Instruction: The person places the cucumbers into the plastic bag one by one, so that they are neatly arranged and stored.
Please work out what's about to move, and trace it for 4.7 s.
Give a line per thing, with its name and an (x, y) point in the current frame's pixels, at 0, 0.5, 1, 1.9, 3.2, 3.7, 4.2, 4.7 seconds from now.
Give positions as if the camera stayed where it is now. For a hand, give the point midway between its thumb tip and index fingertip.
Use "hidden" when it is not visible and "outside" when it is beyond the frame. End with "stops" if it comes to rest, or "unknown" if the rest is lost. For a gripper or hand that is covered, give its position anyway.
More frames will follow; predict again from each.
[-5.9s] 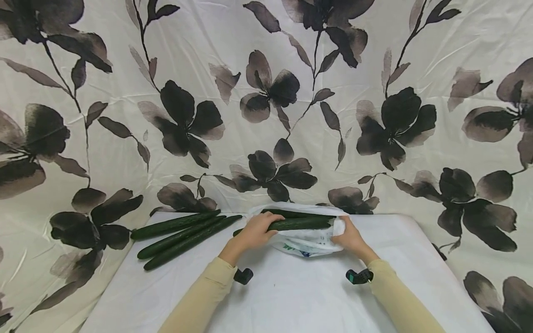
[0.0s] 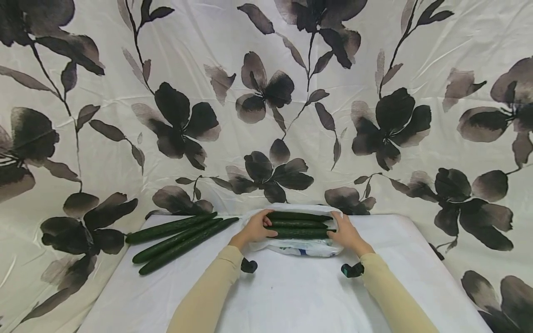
curved green cucumber: (188, 244) (188, 244) (188, 244) (188, 244) (189, 244) (194, 246) stops
left hand: (269, 220) (268, 221) (253, 227) (213, 243) (170, 247) (179, 247) (191, 250) (193, 247)

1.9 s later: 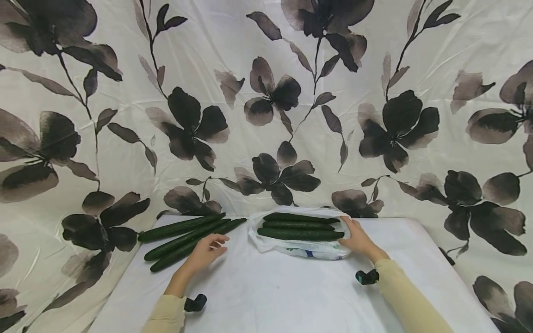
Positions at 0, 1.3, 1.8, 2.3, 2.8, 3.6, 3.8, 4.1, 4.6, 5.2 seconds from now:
curved green cucumber: (197, 243) (198, 243) (203, 245) (207, 248) (205, 247) (194, 238) (199, 237) (210, 235) (229, 231) (251, 219)
left hand: (222, 242) (179, 245) (188, 246) (200, 249) (202, 246) (185, 239) (190, 238) (199, 236) (219, 232) (240, 220)

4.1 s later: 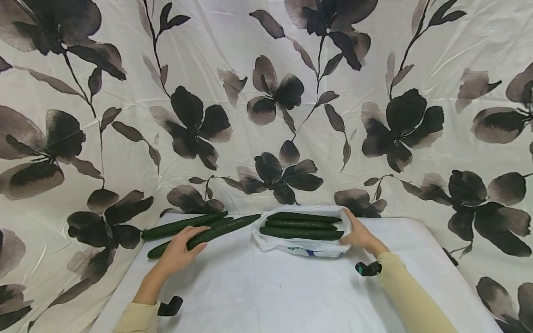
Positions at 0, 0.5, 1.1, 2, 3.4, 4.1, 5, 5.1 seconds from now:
curved green cucumber: (212, 233) (231, 230) (253, 218) (282, 219) (313, 215) (308, 215) (306, 226) (306, 225)
left hand: (202, 234) (221, 231) (242, 218) (275, 217) (306, 213) (299, 213) (297, 223) (296, 223)

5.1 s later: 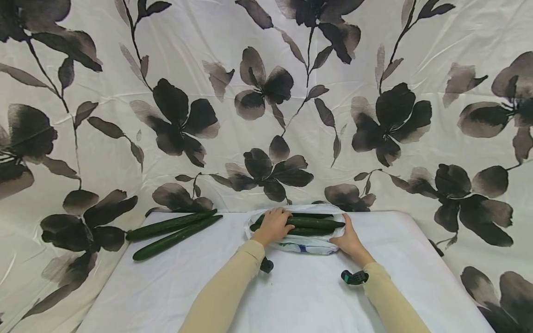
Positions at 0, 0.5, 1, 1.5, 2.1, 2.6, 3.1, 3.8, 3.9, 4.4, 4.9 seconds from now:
left hand: (286, 220) (283, 209) (278, 210) (266, 211) (264, 210) (261, 208) (251, 211) (223, 221) (217, 222) (192, 231) (178, 234)

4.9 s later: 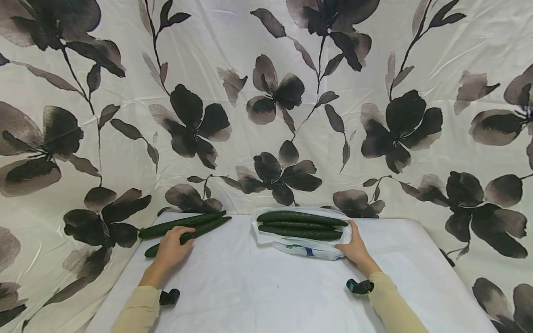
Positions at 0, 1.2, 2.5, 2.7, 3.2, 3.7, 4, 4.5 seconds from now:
long green cucumber: (187, 237) (189, 235) (195, 232) (196, 231) (201, 226) (214, 222) (223, 223) (246, 224)
left hand: (188, 233) (185, 233) (190, 232) (191, 230) (197, 225) (208, 222) (217, 223) (232, 225)

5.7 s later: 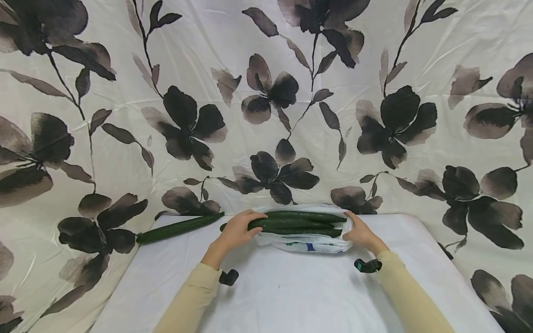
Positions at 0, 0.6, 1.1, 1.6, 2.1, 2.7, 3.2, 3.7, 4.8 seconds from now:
long green cucumber: (272, 222) (290, 221) (302, 221) (310, 220) (306, 222) (302, 223) stops
left hand: (258, 222) (275, 221) (288, 220) (300, 219) (296, 221) (296, 222) (296, 223) (296, 223) (284, 223)

